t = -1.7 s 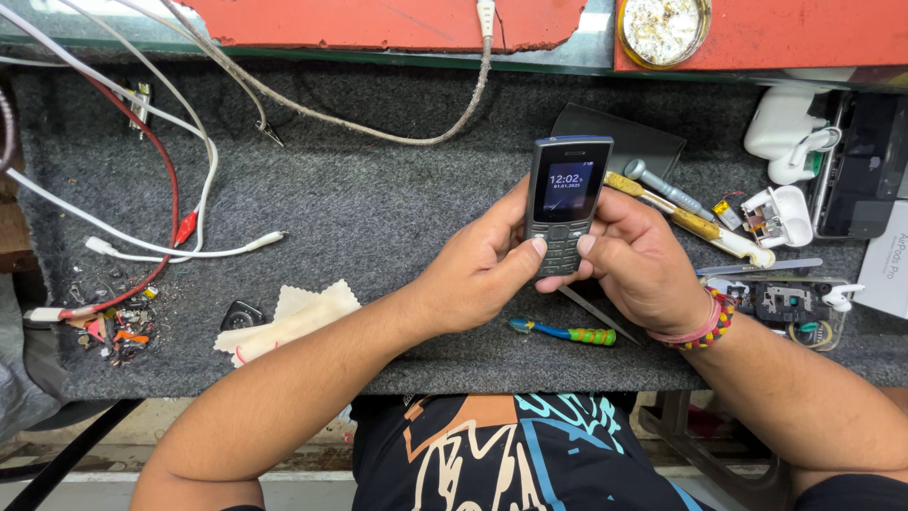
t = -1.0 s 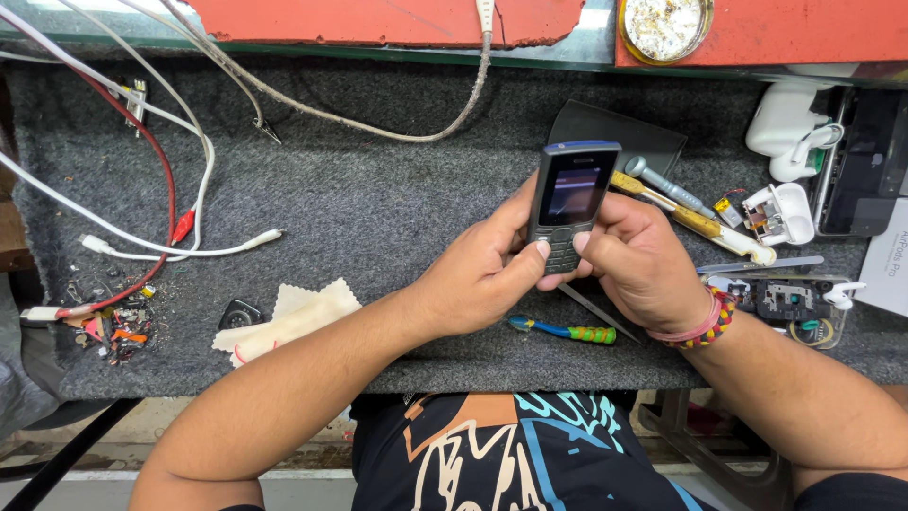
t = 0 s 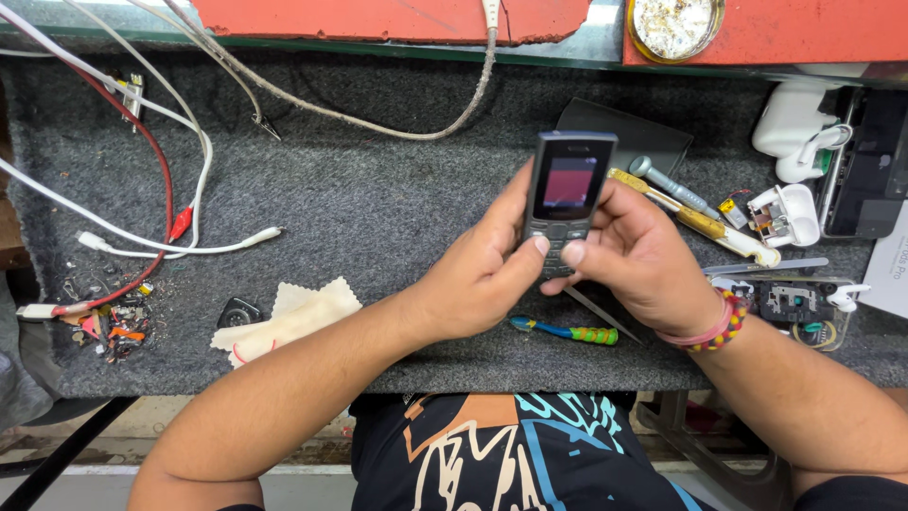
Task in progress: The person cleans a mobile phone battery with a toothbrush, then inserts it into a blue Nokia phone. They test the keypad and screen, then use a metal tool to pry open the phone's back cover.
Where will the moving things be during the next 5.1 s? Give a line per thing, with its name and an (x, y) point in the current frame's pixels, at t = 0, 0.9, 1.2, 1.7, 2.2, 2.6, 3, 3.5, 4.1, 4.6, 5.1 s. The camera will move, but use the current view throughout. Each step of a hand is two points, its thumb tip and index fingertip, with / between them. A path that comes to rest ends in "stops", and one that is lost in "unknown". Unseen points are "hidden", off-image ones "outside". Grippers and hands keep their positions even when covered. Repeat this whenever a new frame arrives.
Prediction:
blue Nokia keypad phone: (566, 203) (562, 197) (538, 202) (540, 202) (541, 202) (539, 199) (540, 199) (567, 198) (581, 191) (538, 235) (537, 242)
metal tweezers: (600, 312) (600, 312) (584, 303) (661, 235) (629, 243) (614, 244) (619, 247) (692, 260) (673, 270) (613, 327) (613, 330)
left hand: (543, 244)/(546, 149) (529, 240)/(548, 157) (509, 232)/(526, 170) (529, 240)/(526, 176) (532, 243)/(525, 184) (532, 241)/(529, 183) (533, 241)/(530, 183) (543, 238)/(544, 186) (531, 275)/(569, 172) (511, 190)/(558, 223) (522, 197)/(564, 232)
right hand: (572, 246)/(556, 200) (583, 214)/(587, 197) (570, 314)/(589, 286) (642, 245)/(670, 221) (569, 233)/(602, 227) (552, 225)/(589, 236) (557, 226)/(590, 234) (618, 232)/(655, 242) (603, 256)/(639, 261) (557, 328)/(580, 329) (559, 331)/(582, 326)

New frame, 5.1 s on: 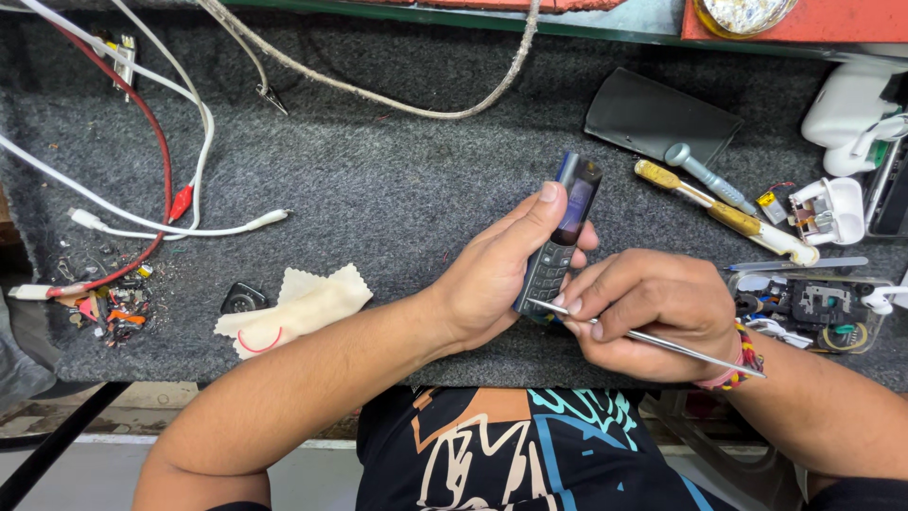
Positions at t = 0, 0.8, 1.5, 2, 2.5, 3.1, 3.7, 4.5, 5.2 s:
blue Nokia keypad phone: (559, 234) (563, 237) (556, 231) (556, 229) (564, 231) (564, 210) (606, 203) (605, 210) (605, 211)
metal tweezers: (645, 338) (646, 322) (638, 349) (639, 344) (667, 323) (744, 280) (660, 252) (645, 254) (646, 256)
left hand: (546, 186)/(588, 224) (542, 181)/(594, 239) (530, 173)/(590, 201) (532, 169)/(598, 190) (542, 166)/(629, 222) (516, 158)/(612, 162) (573, 249)/(591, 154) (572, 262)/(592, 155) (574, 260)/(591, 155)
right hand: (579, 330)/(605, 328) (573, 314)/(607, 318) (567, 327)/(604, 333) (564, 329)/(600, 334) (587, 305)/(621, 315) (667, 225)/(656, 199) (614, 238)/(584, 185) (595, 259)/(583, 204) (594, 258)/(582, 207)

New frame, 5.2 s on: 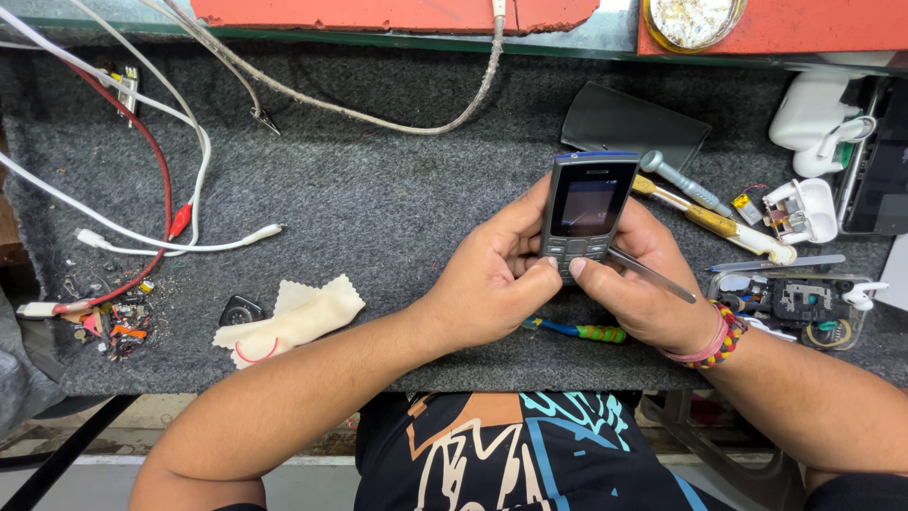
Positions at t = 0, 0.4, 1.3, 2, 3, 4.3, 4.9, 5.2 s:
metal tweezers: (627, 260) (627, 260) (628, 262) (626, 262) (652, 267) (655, 264) (656, 266) (649, 264)
right hand: (578, 264)/(564, 215) (579, 265)/(563, 217) (576, 267)/(564, 222) (587, 262)/(563, 224) (596, 255)/(564, 225) (599, 245)/(566, 225) (599, 246)/(563, 224) (596, 259)/(561, 227)

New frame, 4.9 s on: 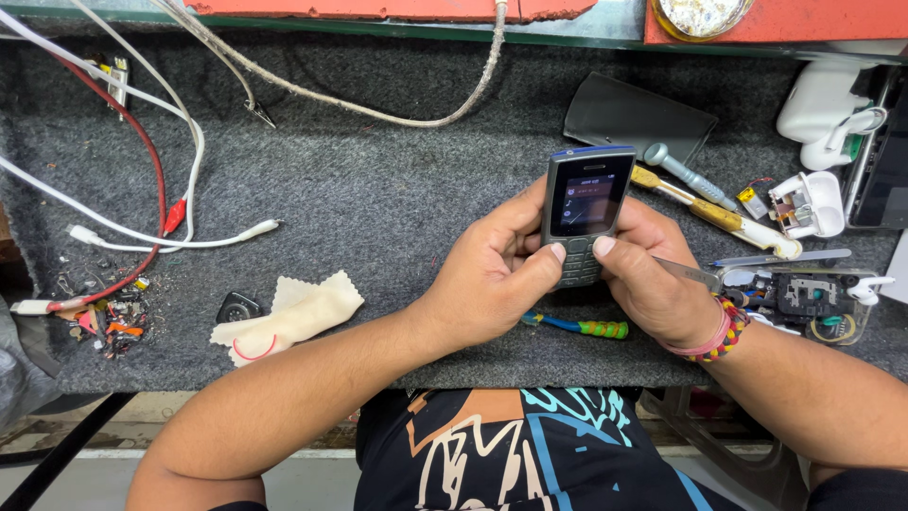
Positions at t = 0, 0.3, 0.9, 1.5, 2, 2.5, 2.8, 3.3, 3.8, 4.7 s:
blue Nokia keypad phone: (583, 216) (583, 216) (584, 218) (583, 218) (583, 219) (581, 218) (578, 219) (564, 222) (497, 186) (523, 209)
metal tweezers: (658, 263) (651, 260) (656, 262) (655, 262) (650, 260) (648, 262) (648, 263) (643, 273) (626, 284) (630, 206)
left hand: (558, 257)/(572, 164) (558, 258)/(573, 165) (560, 259)/(573, 166) (558, 259)/(575, 168) (556, 254)/(576, 170) (556, 256)/(573, 170) (555, 256)/(578, 175) (548, 223)/(576, 196) (483, 162)/(513, 140) (544, 203)/(550, 221)
right hand: (600, 243)/(563, 220) (597, 255)/(561, 223) (600, 245)/(562, 221) (599, 249)/(562, 222) (598, 256)/(565, 229) (594, 255)/(561, 226) (594, 255)/(559, 228) (592, 263)/(550, 215) (596, 236)/(534, 249) (603, 218)/(624, 206)

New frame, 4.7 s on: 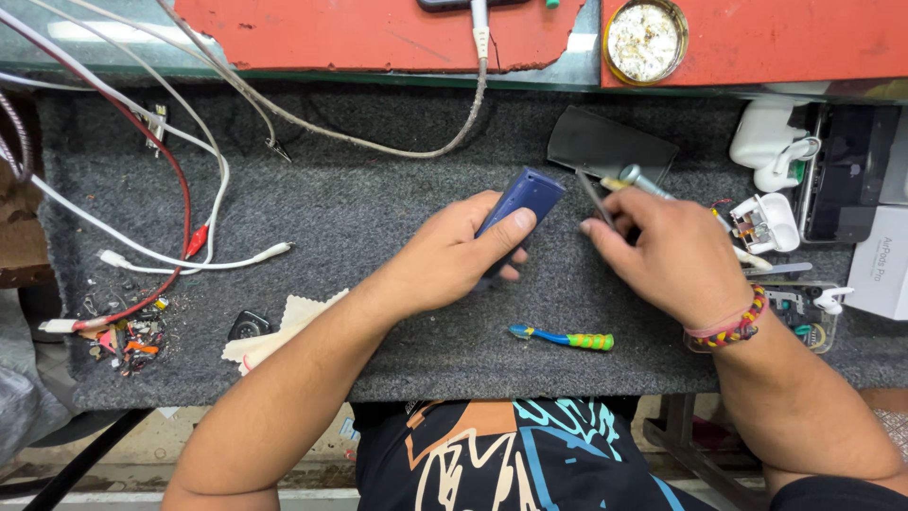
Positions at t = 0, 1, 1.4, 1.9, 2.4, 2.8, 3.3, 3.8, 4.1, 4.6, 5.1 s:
blue Nokia keypad phone: (514, 221) (511, 224) (486, 241) (497, 246) (503, 256) (512, 265) (511, 266) (486, 245) (494, 235) (492, 243) (488, 227)
metal tweezers: (607, 217) (584, 230) stops
blue and green toothbrush: (562, 339) (552, 345) (563, 349) (569, 261) (550, 268) (530, 308) (551, 281) (648, 202) (533, 305) (538, 302) (583, 259)
left hand: (531, 214)/(539, 232) (511, 263)/(540, 174) (478, 197)/(537, 159) (493, 185)/(521, 227) (506, 197)/(525, 266) (513, 217)/(556, 211) (512, 221)/(562, 198) (481, 210)/(547, 180) (479, 202)/(535, 145) (476, 201)/(546, 155) (464, 191)/(512, 142)
right hand: (587, 231)/(606, 221) (557, 359)/(541, 331) (566, 366)/(560, 347) (557, 281)/(555, 253) (539, 291)/(538, 281) (538, 301)/(532, 303) (558, 273)/(558, 272) (634, 207)/(644, 190) (536, 308)/(521, 301) (545, 294)/(527, 292) (570, 277)/(574, 249)

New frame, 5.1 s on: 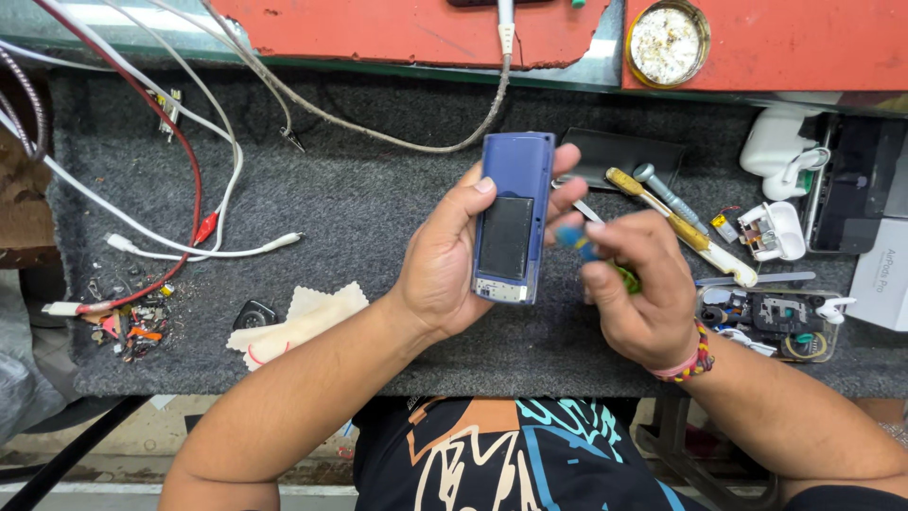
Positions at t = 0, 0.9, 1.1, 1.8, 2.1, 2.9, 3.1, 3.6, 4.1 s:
blue Nokia keypad phone: (512, 217) (535, 231) (529, 229) (538, 239) (541, 250) (541, 251) (543, 255) (521, 241) (538, 258)
blue and green toothbrush: (599, 255) (644, 246) (548, 297) (600, 232) (617, 224) (595, 251) (671, 178) (659, 203) (625, 239)
left hand: (491, 178)/(538, 134) (521, 191)/(570, 176) (512, 186)/(561, 174) (529, 203)/(569, 169) (538, 212)/(584, 177) (528, 203)/(597, 189) (536, 217)/(611, 190) (495, 219)/(595, 171) (531, 286)/(602, 194)
right hand: (588, 272)/(594, 244) (626, 252)/(623, 225) (549, 300)/(539, 280) (578, 269)/(555, 252) (598, 244)/(586, 228) (595, 254)/(586, 236) (660, 187)/(674, 158) (650, 214)/(669, 181) (614, 250)/(615, 231)

